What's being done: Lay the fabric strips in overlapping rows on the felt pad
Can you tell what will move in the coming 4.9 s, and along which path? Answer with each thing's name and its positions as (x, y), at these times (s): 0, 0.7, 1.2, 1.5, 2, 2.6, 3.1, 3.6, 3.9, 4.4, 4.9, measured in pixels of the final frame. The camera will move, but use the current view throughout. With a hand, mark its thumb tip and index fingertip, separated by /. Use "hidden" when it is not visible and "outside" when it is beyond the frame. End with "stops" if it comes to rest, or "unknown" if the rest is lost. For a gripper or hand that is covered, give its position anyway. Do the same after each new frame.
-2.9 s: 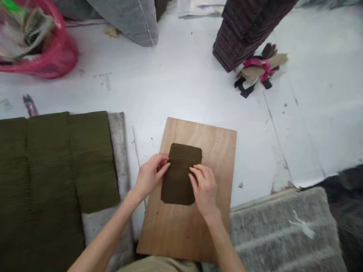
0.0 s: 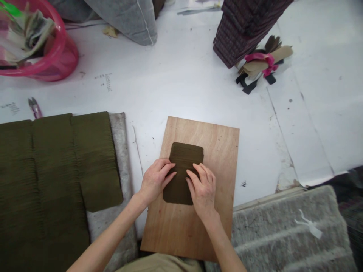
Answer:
olive fabric pieces: (180, 185) (181, 184) (180, 186) (181, 187) (182, 190) (122, 218) (78, 212) (82, 207) (84, 205) (85, 205) (88, 203)
left hand: (174, 172)/(175, 166) (173, 167)/(177, 160) (174, 167)/(177, 163) (174, 168)/(174, 169) (175, 176)/(176, 173) (117, 200)/(110, 209) (68, 199)/(67, 207) (72, 194)/(72, 200) (73, 192)/(72, 200) (75, 192)/(73, 199) (77, 191)/(74, 198)
right hand: (190, 177)/(187, 172) (191, 165)/(191, 163) (191, 170)/(190, 171) (194, 174)/(196, 169) (194, 179)/(196, 182) (141, 205)/(148, 205) (98, 195)/(108, 203) (101, 190)/(110, 196) (103, 187)/(111, 194) (102, 187)/(111, 193) (107, 185)/(113, 191)

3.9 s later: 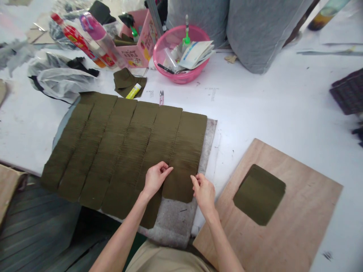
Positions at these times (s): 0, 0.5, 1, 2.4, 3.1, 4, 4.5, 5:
olive fabric pieces: (260, 194) (260, 194) (260, 194) (260, 194) (260, 194) (256, 197) (256, 208) (244, 212)
left hand: (172, 168)/(167, 172) (172, 167)/(167, 172) (172, 167)/(167, 171) (179, 170)/(177, 162) (199, 180)/(196, 162) (266, 184)/(267, 165) (286, 209)/(276, 203) (263, 210)/(259, 206)
right hand: (193, 175)/(193, 183) (193, 175)/(194, 182) (194, 174)/(194, 182) (195, 176)/(195, 181) (267, 201)/(267, 196) (286, 197)/(284, 196) (291, 210)/(286, 198) (279, 220)/(274, 214)

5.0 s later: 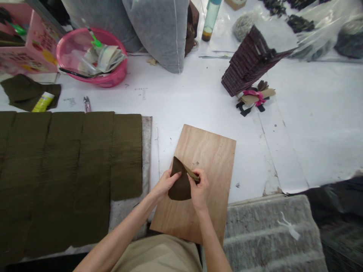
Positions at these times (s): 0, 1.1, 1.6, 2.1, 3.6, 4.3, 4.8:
olive fabric pieces: (181, 181) (178, 184) (174, 186) (179, 184) (178, 187) (188, 181) (186, 181)
left hand: (182, 171)/(184, 171) (175, 181)/(177, 180) (173, 181)/(178, 181) (176, 183)/(178, 180) (177, 183)/(179, 176) (177, 183)/(179, 171) (176, 170)/(178, 165)
right hand: (190, 173)/(191, 171) (183, 182)/(183, 178) (182, 185)/(182, 181) (185, 184)/(183, 180) (188, 185)/(189, 180) (196, 181)/(201, 173) (183, 186)/(179, 180)

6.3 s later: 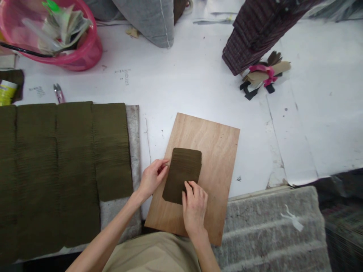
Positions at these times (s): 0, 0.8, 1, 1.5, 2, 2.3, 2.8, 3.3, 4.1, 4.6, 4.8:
olive fabric pieces: (181, 179) (180, 183) (180, 184) (180, 186) (180, 189) (181, 187) (180, 190) (180, 186) (182, 187) (180, 183) (180, 184)
left hand: (166, 167)/(169, 163) (169, 169)/(172, 166) (173, 169)/(176, 165) (177, 169)/(185, 163) (178, 173)/(177, 174) (176, 176)/(173, 177) (172, 179)/(169, 183) (171, 175)/(166, 182) (173, 175)/(166, 180) (171, 175)/(167, 173) (171, 176)/(167, 173)
right hand: (187, 189)/(185, 180) (191, 178)/(190, 171) (195, 171)/(196, 166) (194, 173)/(192, 174) (191, 178)/(191, 178) (192, 178)/(192, 178) (192, 178)/(193, 180) (194, 176)/(194, 182) (195, 175)/(197, 182) (194, 179)/(191, 176) (193, 180)/(190, 178)

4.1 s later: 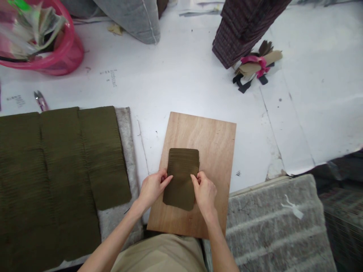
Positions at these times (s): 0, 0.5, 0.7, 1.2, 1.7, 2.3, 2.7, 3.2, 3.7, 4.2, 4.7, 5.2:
olive fabric pieces: (181, 188) (179, 184) (179, 185) (179, 185) (180, 185) (180, 186) (181, 186) (144, 207) (96, 210) (98, 207) (101, 205) (102, 204)
left hand: (171, 177)/(164, 182) (169, 177)/(164, 176) (169, 178)/(165, 175) (168, 180)/(165, 177) (173, 164)/(173, 160) (176, 164)/(176, 165) (175, 173)/(174, 169) (134, 197)/(131, 202) (83, 201)/(84, 208) (84, 198)/(84, 205) (87, 196)/(86, 202) (88, 195)/(86, 202)
right hand: (193, 175)/(196, 182) (192, 179)/(189, 176) (192, 180)/(188, 178) (192, 179)/(190, 178) (194, 164)/(194, 162) (193, 171)/(194, 168) (193, 177)/(193, 178) (160, 197)/(164, 198) (113, 192)/(122, 199) (115, 189)/(121, 194) (117, 187)/(123, 191) (117, 186)/(124, 190)

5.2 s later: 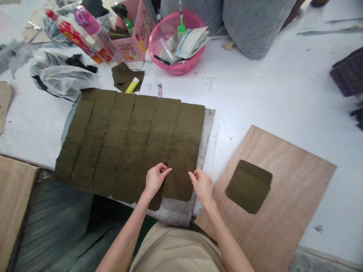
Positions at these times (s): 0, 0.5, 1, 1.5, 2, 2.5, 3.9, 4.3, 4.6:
olive fabric pieces: (179, 181) (179, 180) (185, 178) (188, 182) stops
left hand: (171, 168)/(166, 173) (170, 169)/(165, 172) (192, 174)/(191, 161) (199, 177)/(198, 162) (244, 181)/(248, 175) (243, 179)/(244, 175) (238, 195)/(229, 197) (237, 192)/(229, 197) (237, 192)/(229, 197)
right hand: (191, 172)/(193, 178) (192, 172)/(194, 177) (196, 176)/(196, 174) (248, 201)/(243, 193) (247, 200)/(243, 194) (269, 193)/(265, 189) (271, 188)/(267, 192) (270, 188)/(269, 192) (274, 189)/(272, 195)

